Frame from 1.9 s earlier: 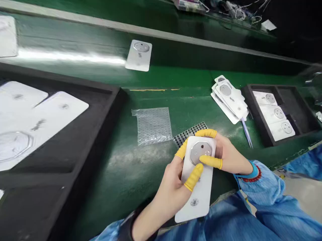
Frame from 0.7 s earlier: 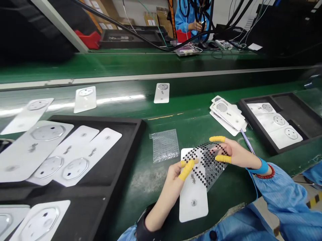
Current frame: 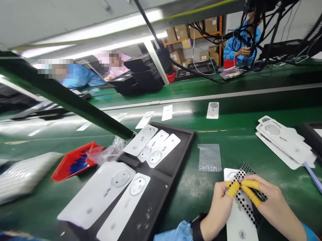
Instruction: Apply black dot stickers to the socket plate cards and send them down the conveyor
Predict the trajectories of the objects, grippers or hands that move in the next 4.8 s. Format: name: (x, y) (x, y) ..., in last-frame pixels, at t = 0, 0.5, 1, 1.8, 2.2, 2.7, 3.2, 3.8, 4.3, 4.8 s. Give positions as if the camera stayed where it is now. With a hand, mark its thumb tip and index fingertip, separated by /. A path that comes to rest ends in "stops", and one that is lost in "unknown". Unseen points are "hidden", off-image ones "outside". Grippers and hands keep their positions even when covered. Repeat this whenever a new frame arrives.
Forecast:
clear sheet of black dot stickers: (248, 193) (249, 187) (254, 183) (256, 178) (256, 188) (253, 183) (251, 173) (250, 171) (257, 186) (257, 186)
white socket plate card: (240, 208) (240, 208) (220, 185) (242, 199) (245, 207) (247, 212) (248, 215) (247, 213) (233, 188) (248, 197)
left hand: (242, 184)/(238, 192) (242, 183)/(239, 196) (227, 175)/(220, 163) (241, 198)/(243, 206) (242, 202)/(245, 207) (246, 205)/(245, 215) (251, 207)/(247, 214) (252, 205)/(249, 203) (233, 179)/(227, 169) unknown

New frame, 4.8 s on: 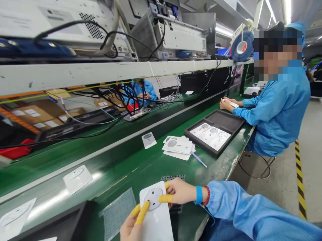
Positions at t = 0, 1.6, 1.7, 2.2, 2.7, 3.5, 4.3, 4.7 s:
clear sheet of black dot stickers: (174, 194) (174, 194) (174, 194) (173, 189) (168, 200) (168, 199) (168, 184) (167, 185)
white socket plate card: (156, 214) (220, 137) stops
white socket plate card: (149, 140) (144, 134) (138, 143) (148, 209) (148, 209) (148, 209) (158, 207) (160, 208)
right hand: (150, 210)/(155, 203) (193, 160)/(189, 152) (183, 175)/(180, 172) (171, 176)/(175, 174) (158, 199)/(156, 202) (171, 197)/(160, 204) (162, 192)/(155, 192) (160, 194)/(156, 195)

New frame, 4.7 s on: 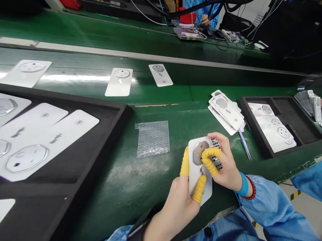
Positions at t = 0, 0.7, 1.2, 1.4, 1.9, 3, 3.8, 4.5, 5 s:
clear sheet of black dot stickers: (215, 154) (218, 145) (209, 156) (208, 158) (203, 166) (209, 170) (208, 142) (204, 140) (212, 143)
white socket plate card: (200, 171) (203, 177) (178, 157) (170, 151) (190, 170) (178, 158) (202, 168) (202, 178) (211, 166)
left hand: (204, 183)/(203, 178) (204, 179)/(192, 148) unknown
right hand: (206, 159)/(204, 158) (208, 160)/(210, 141) (213, 153)/(216, 134) (218, 150)/(215, 149) (208, 152)/(205, 148) (209, 158)/(207, 162) (206, 157)/(204, 157) (206, 159)/(203, 146) (214, 146)/(215, 138)

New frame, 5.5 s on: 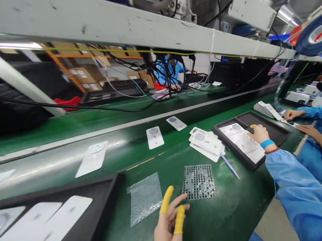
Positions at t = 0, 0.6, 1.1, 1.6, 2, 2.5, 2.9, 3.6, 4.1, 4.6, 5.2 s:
clear sheet of black dot stickers: (198, 181) (198, 181) (198, 181) (189, 189) (185, 194) (186, 200) (198, 195) (196, 206) (195, 180) (199, 188) (204, 198)
white socket plate card: (177, 123) (170, 144) (155, 193) (168, 211) (168, 211) (168, 211) (162, 202) (174, 205) (177, 211) (182, 213) (183, 216)
left hand: (177, 203)/(172, 190) (180, 205)/(180, 195) (151, 195)/(131, 190) (177, 199)/(176, 212) (181, 198)/(185, 205) (180, 208)/(181, 216) (173, 200)/(156, 187) (191, 219)/(186, 197) (194, 229)/(194, 216) (196, 235)/(197, 219) (192, 219)/(190, 224)

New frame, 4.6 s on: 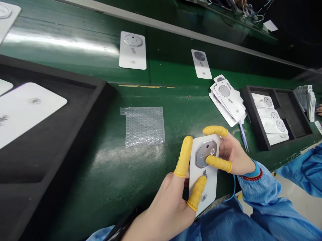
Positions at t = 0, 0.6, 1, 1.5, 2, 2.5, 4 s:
clear sheet of black dot stickers: (220, 149) (221, 161) (222, 168) (212, 167) (208, 164) (202, 159) (217, 157)
white socket plate card: (203, 173) (204, 177) (201, 168) (198, 171) (198, 171) (198, 171) (200, 167)
left hand: (199, 186)/(206, 176) (202, 175)/(198, 178) (195, 167)/(195, 154) (191, 154)/(190, 160) (207, 164)/(200, 165) (203, 161)/(201, 162) (196, 172)/(198, 157)
right hand: (207, 162)/(205, 136) (208, 161)/(204, 132) (213, 155)/(207, 125) (217, 156)/(211, 152) (206, 152)/(200, 146) (202, 159)/(196, 157) (201, 153)/(201, 154)

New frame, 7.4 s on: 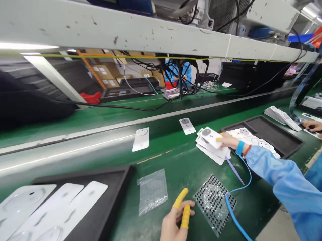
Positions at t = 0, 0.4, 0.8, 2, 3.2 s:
clear sheet of black dot stickers: (215, 204) (215, 204) (215, 204) (202, 195) (211, 193)
white socket plate card: (212, 137) hidden hidden (207, 146) (207, 146)
white socket plate card: (187, 126) (183, 128) hidden (186, 211) (188, 208)
right hand: (215, 136)/(216, 135) (193, 130)/(196, 126) unknown

